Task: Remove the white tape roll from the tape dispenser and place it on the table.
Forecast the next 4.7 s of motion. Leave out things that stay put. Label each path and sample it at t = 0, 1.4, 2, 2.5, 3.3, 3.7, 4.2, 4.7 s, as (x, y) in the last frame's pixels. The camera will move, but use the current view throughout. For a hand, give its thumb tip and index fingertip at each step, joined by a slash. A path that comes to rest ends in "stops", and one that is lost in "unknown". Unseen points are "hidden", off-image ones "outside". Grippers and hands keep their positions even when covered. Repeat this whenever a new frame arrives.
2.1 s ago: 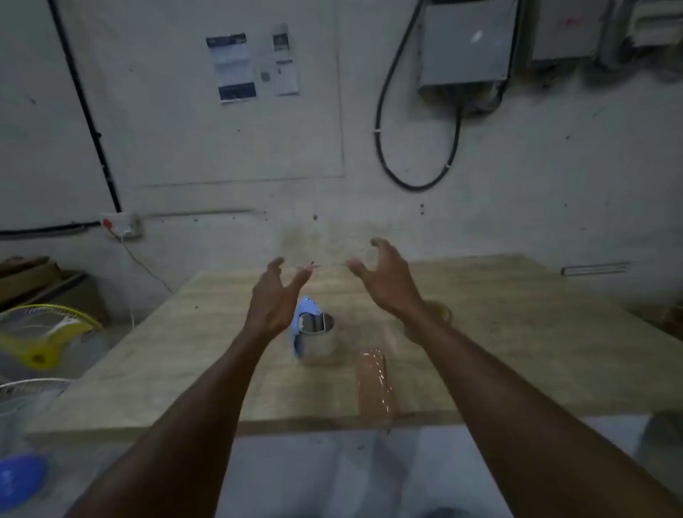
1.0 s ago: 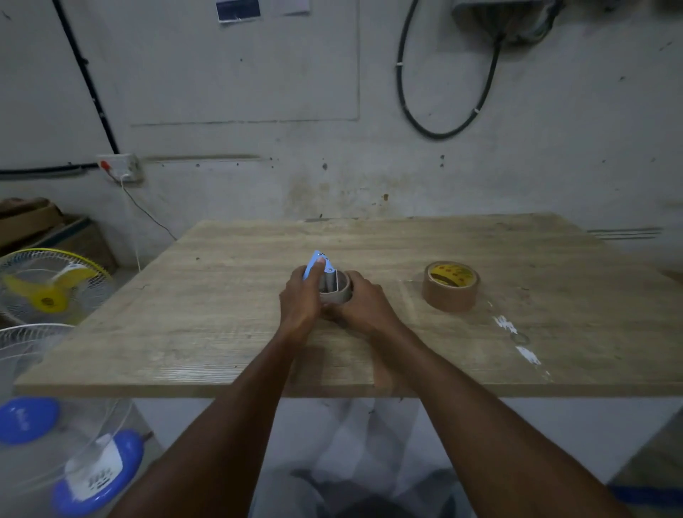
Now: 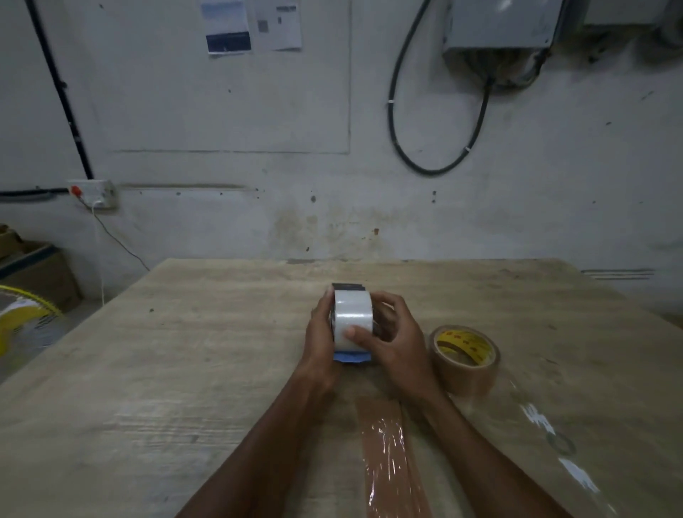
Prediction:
blue tape dispenser: (350, 340) (352, 347) (355, 350) (351, 346) (334, 326) stops
white tape roll: (353, 318) (355, 321) (361, 319) (356, 314) (373, 308) (392, 293) (397, 283) (393, 289)
left hand: (332, 292)/(361, 303) (332, 296)/(362, 309) (341, 296)/(364, 308) (333, 297)/(359, 307) (316, 299)/(348, 306) (312, 295)/(345, 301) stops
right hand: (346, 332)/(369, 295) (351, 323)/(349, 311) (367, 298)/(363, 311) (349, 328)/(370, 279) (373, 311)/(388, 278) (403, 297)/(395, 278) (423, 284)/(385, 286) (402, 290)/(389, 285)

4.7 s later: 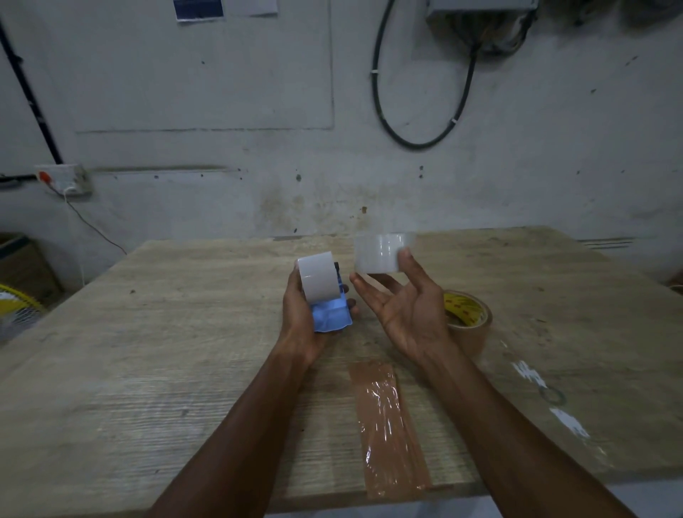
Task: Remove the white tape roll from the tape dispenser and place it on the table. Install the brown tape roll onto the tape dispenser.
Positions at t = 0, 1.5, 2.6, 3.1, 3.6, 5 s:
blue tape dispenser: (324, 294) (341, 292) (343, 298) (345, 299) (344, 300) (334, 292)
white tape roll: (384, 253) (555, 244) (543, 276) (538, 279) (526, 287) (526, 287)
brown tape roll: (466, 321) (466, 321) (466, 321) (466, 321) (466, 321) (399, 269)
left hand: (300, 272)/(333, 273) (345, 259)/(357, 266) (331, 273)/(361, 280) (333, 271)/(365, 282) (326, 269)/(362, 277) (312, 264)/(350, 268)
right hand: (393, 252)/(379, 252) (547, 242)/(557, 251) (507, 284)/(553, 262) (506, 282)/(551, 268) (484, 261)/(496, 243) (386, 285)/(406, 250)

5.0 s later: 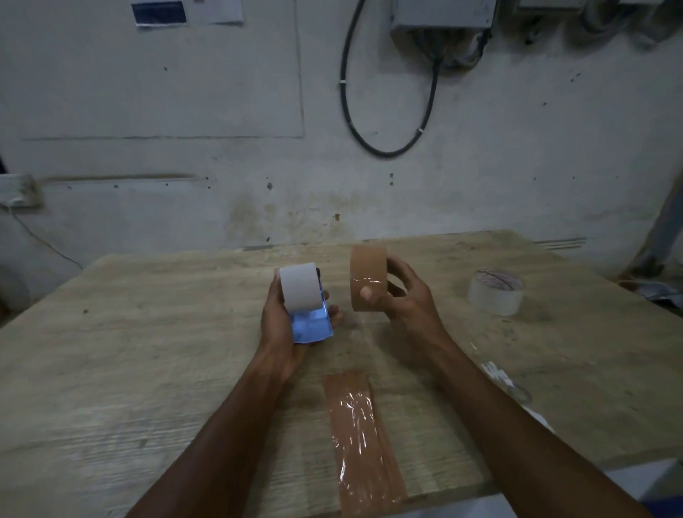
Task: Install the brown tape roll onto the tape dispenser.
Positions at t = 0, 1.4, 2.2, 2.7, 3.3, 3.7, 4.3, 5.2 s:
blue tape dispenser: (305, 303) (317, 311) (315, 337) (317, 334) (307, 340) (313, 339) (310, 332) (311, 331)
brown tape roll: (369, 278) (348, 286) (328, 304) (329, 297) (315, 307) (319, 305) (324, 307) (326, 307)
left hand: (282, 275)/(320, 278) (295, 276)/(317, 281) (302, 267)/(334, 284) (299, 266)/(315, 282) (286, 273)/(322, 294) (290, 266)/(313, 285) (294, 262)/(287, 275) (295, 261)/(294, 279)
right hand: (358, 294)/(377, 258) (347, 296)/(351, 263) (316, 336)/(329, 269) (326, 305)/(318, 296) (311, 333)/(308, 319) (330, 298)/(350, 271) (303, 283)/(316, 261) (311, 283)/(316, 271)

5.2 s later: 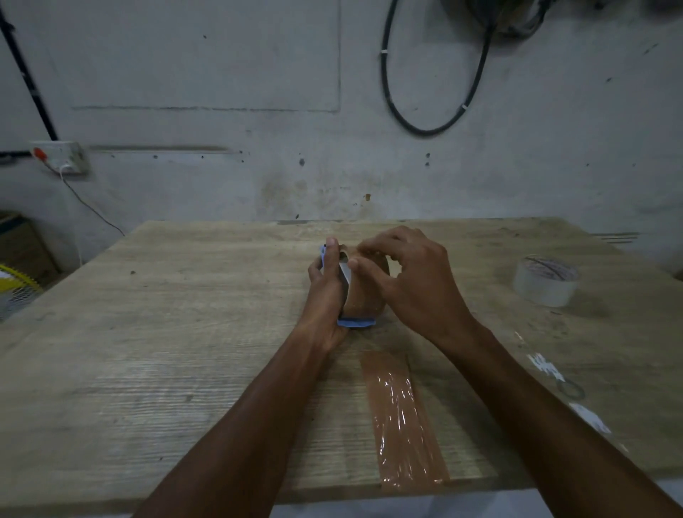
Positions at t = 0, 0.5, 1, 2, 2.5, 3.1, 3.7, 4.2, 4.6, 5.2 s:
blue tape dispenser: (347, 308) (346, 307) (347, 309) (347, 313) (352, 325) (398, 323) (413, 336) stops
brown tape roll: (365, 284) (363, 282) (365, 283) (366, 286) (360, 287) (384, 293) (389, 304) stops
left hand: (336, 234)/(331, 254) (331, 236)/(327, 254) (337, 239)/(340, 256) (341, 234)/(341, 252) (351, 249)/(381, 275) (361, 244)/(402, 279) (382, 251)/(396, 279) (378, 248)/(394, 280) (379, 248)/(396, 280) (383, 248)/(395, 288)
right hand: (355, 257)/(360, 245) (362, 256)/(361, 253) (378, 248)/(373, 245) (369, 251)/(362, 247) (382, 258)/(355, 237) (392, 289)/(392, 245) (413, 272)/(390, 245) (420, 270)/(393, 257) (407, 264)/(388, 250) (407, 270)/(402, 265)

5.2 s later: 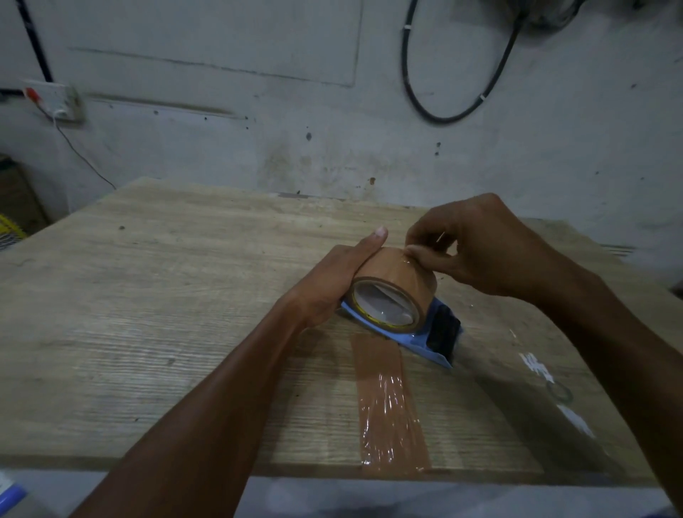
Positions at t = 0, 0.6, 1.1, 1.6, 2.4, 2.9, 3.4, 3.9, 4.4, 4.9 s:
right hand: (411, 253)/(406, 249) (415, 256)/(403, 246) (409, 251)/(408, 252) (421, 248)/(404, 235) (419, 255)/(410, 246) (413, 256)/(406, 253) (422, 256)/(418, 256) (418, 261)/(404, 237) (422, 261)/(416, 256) (438, 267)/(428, 259)

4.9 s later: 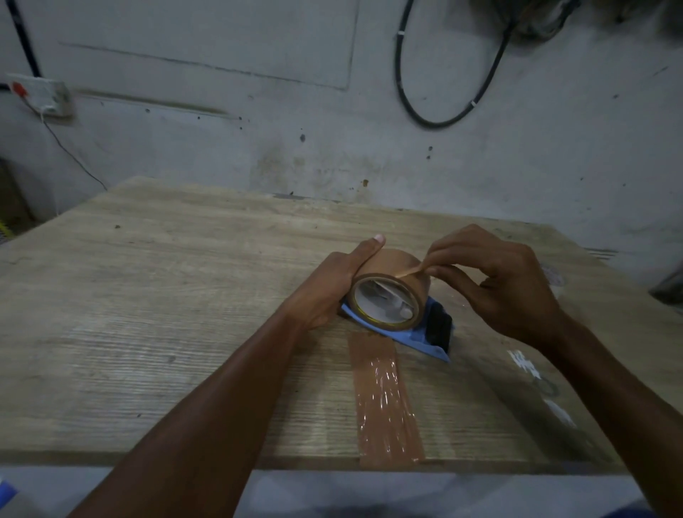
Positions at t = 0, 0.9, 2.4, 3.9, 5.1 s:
blue tape dispenser: (407, 321) (338, 267) (335, 270) (347, 271) (352, 261)
brown tape roll: (390, 288) (364, 226) (357, 267) (374, 294) (365, 300)
left hand: (381, 235)/(385, 278) (359, 224)/(354, 242) (328, 213)/(375, 234) (390, 253)/(389, 249) (380, 255)/(377, 246)
right hand: (433, 267)/(423, 259) (352, 263)/(361, 248) (382, 235)/(378, 226) (398, 216)/(392, 234) (393, 248)/(387, 254)

